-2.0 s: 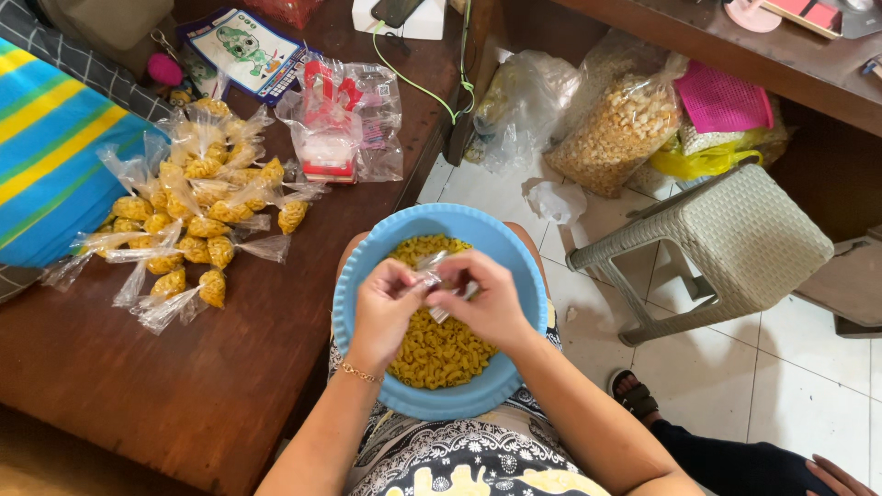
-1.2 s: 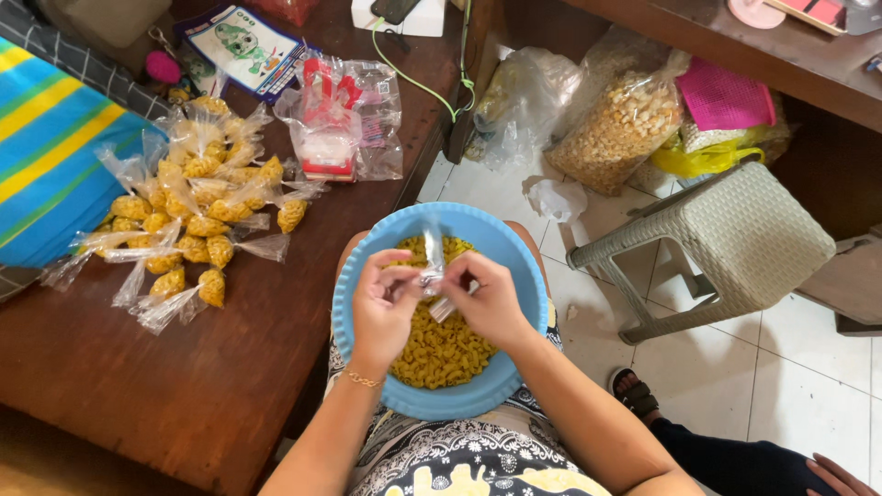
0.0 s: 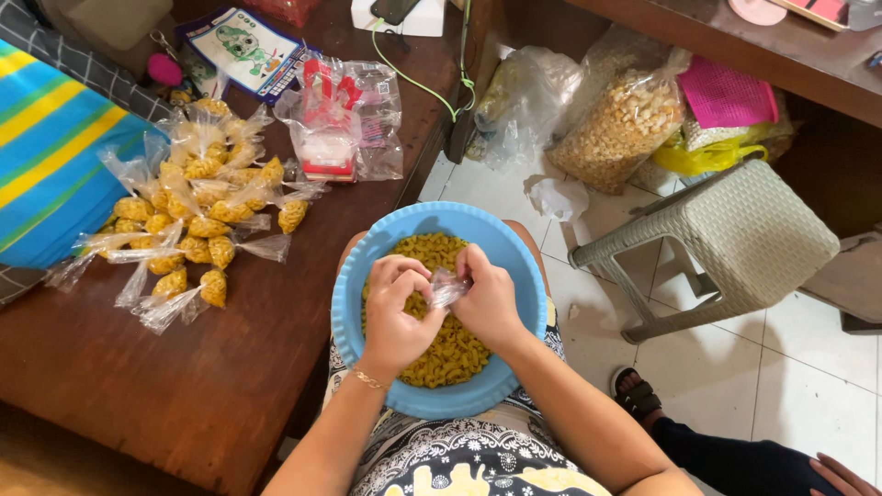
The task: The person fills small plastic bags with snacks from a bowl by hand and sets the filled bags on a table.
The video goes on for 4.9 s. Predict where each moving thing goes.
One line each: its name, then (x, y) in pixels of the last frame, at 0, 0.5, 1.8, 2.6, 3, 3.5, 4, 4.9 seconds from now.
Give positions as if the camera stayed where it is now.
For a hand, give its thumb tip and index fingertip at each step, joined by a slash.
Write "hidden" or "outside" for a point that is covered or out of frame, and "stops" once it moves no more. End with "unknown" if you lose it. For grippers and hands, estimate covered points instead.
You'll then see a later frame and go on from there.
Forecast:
small clear plastic snack bag: (445, 287) (421, 275) (398, 282) (406, 277) (410, 279) (423, 288) (419, 289) (416, 276)
left hand: (434, 299)/(423, 302) (404, 262)/(405, 262) (436, 284)/(396, 252) (422, 286)/(402, 252) (420, 291)/(401, 248) (432, 293)/(423, 267) (435, 297)/(419, 252) (420, 301)/(397, 239)
right hand: (448, 282)/(466, 274) (439, 279)/(435, 279) (444, 298)/(451, 295) (442, 250)/(440, 251) (456, 313)/(451, 292) (429, 291)/(410, 276) (431, 284)/(422, 271) (443, 270)/(433, 268)

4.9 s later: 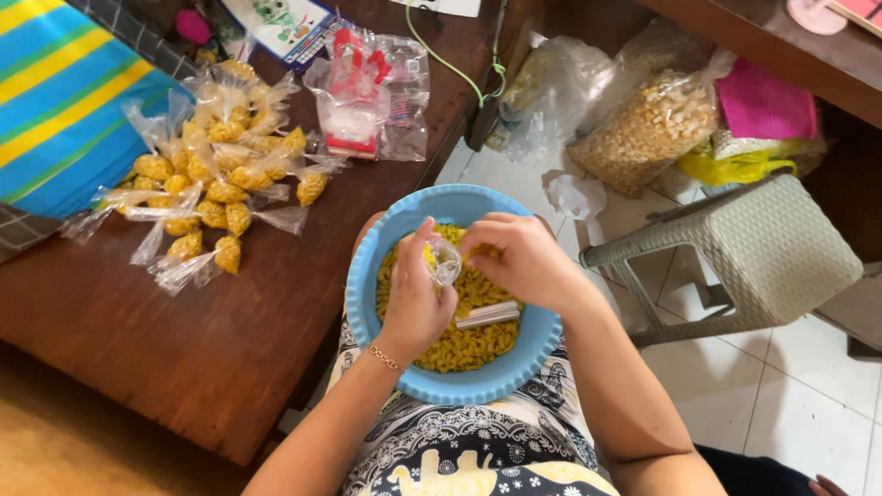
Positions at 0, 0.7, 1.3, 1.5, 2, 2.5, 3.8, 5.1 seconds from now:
small clear plastic snack bag: (441, 262) (451, 275) (466, 273) (470, 273) (460, 274) (463, 272) (466, 275) (485, 275)
left hand: (442, 287)/(426, 223) (456, 291)/(445, 227) (484, 294)/(461, 243) (478, 297)/(475, 267) (461, 280)/(463, 269) (471, 284)/(465, 261) (486, 304)/(481, 262) (494, 306)/(500, 302)
right hand: (471, 258)/(462, 255) (454, 273)/(448, 277) (486, 262)/(459, 274) (486, 272)/(476, 277) (503, 232)/(485, 241) (496, 280)/(490, 272) (485, 276)/(496, 269) (471, 246)/(469, 250)

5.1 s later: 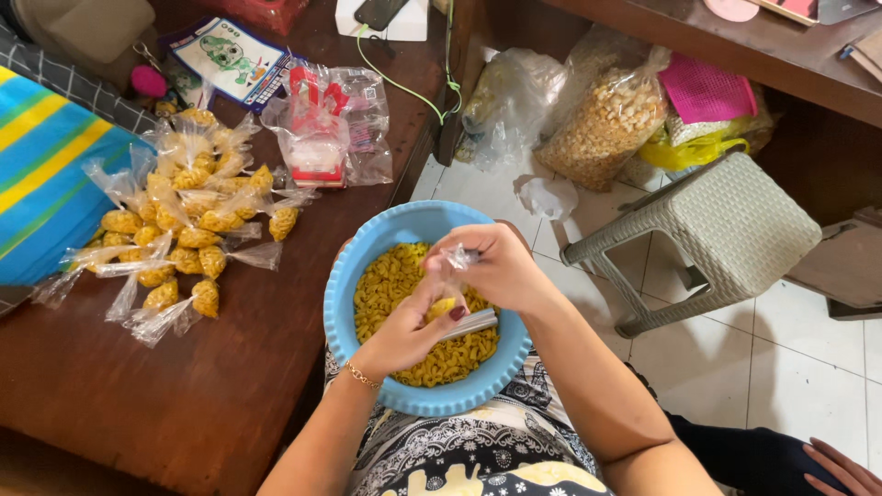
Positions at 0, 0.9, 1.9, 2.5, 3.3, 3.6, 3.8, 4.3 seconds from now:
small clear plastic snack bag: (448, 282) (421, 286) (414, 283) (424, 268) (432, 281) (403, 287) (406, 275) (400, 271)
left hand: (461, 311)/(468, 306) (429, 278)/(431, 268) (443, 288)/(409, 229) (430, 279)/(450, 287) (425, 272)/(440, 286) (390, 256)/(398, 271) (390, 256)/(402, 273) (377, 253)/(393, 255)
right hand: (429, 256)/(428, 260) (447, 311)/(445, 306) (440, 277)/(400, 264) (417, 296)/(427, 283) (445, 219)/(450, 230) (397, 326)/(407, 277) (402, 312)/(417, 274) (410, 293)/(425, 255)

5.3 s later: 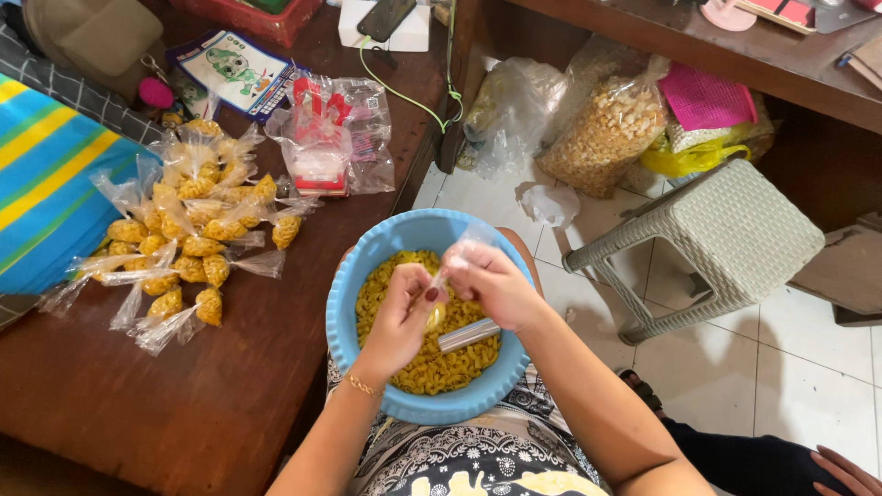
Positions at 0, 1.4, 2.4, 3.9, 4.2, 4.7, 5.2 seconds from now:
small clear plastic snack bag: (438, 296) (438, 284) (432, 276) (428, 338) (285, 238) (263, 238) (263, 238)
folded bundle of clear plastic bags: (469, 335) (469, 335) (469, 335) (469, 335) (469, 335) (451, 341) (446, 289)
left hand: (433, 289)/(436, 283) (434, 295)/(444, 279) (431, 294)/(430, 295) (443, 304)/(444, 332) (262, 253)/(279, 220) (308, 249)/(253, 217) (426, 280)/(424, 255)
right hand: (440, 273)/(447, 288) (447, 265)/(449, 256) (445, 281)/(435, 279) (456, 252)/(456, 259) (444, 269)/(441, 255) (447, 325)/(444, 320) (444, 288)/(440, 283)

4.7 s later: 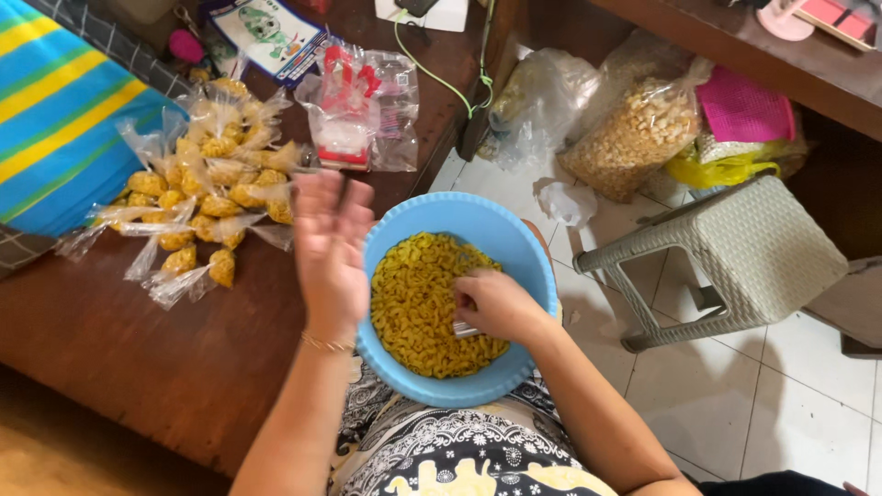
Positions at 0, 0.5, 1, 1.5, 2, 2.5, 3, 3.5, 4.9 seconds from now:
folded bundle of clear plastic bags: (469, 328) (472, 276) (475, 283) (484, 293) (474, 285) stops
small clear plastic snack bag: hidden hidden (453, 274) (456, 237) (484, 255) (463, 243) (461, 227) (448, 260) (452, 266)
left hand: (336, 220)/(285, 181) (450, 264)/(449, 239) (447, 265)/(447, 266) (427, 253)/(424, 256) (450, 279)/(446, 274) (425, 254)/(399, 238) (414, 250)/(368, 225) (460, 279)/(443, 283) (426, 275)/(423, 262)
right hand: (464, 312)/(461, 306) (465, 274)/(461, 269) (457, 283)/(455, 241) (479, 276)/(465, 224) (507, 243)/(518, 226) (538, 232)/(541, 223) (532, 216)/(539, 232) (458, 279)/(476, 272) (461, 282)/(470, 265)

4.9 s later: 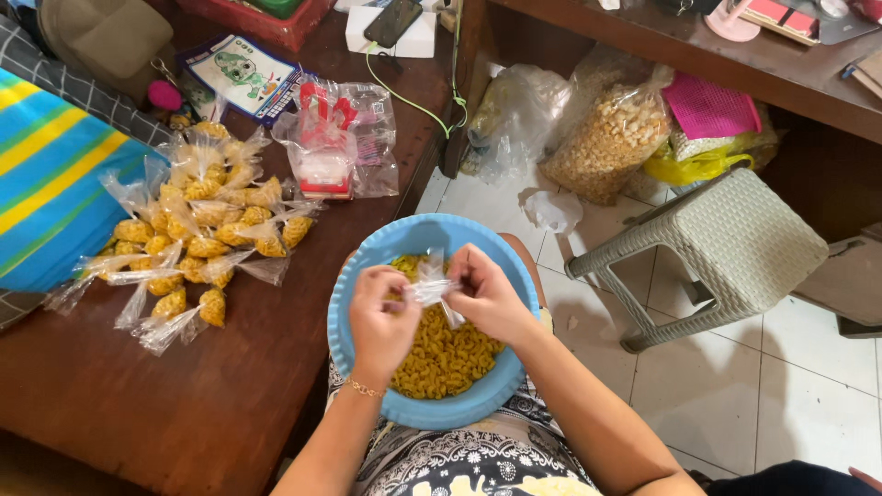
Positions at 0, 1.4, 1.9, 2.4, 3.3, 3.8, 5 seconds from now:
small clear plastic snack bag: (430, 287) (445, 284) (421, 299) (421, 303) (425, 295) (442, 280) (396, 286)
left hand: (406, 298)/(401, 286) (438, 301)/(424, 253) (440, 311)/(426, 270) (443, 307)/(417, 274) (416, 293)/(392, 285) (424, 291)/(442, 283) (422, 288)/(387, 257)
right hand: (441, 302)/(448, 284) (459, 280)/(472, 291) (440, 297)/(435, 305) (432, 289)/(440, 266) (439, 310)/(442, 295) (446, 286)/(456, 274) (430, 340)/(418, 320)

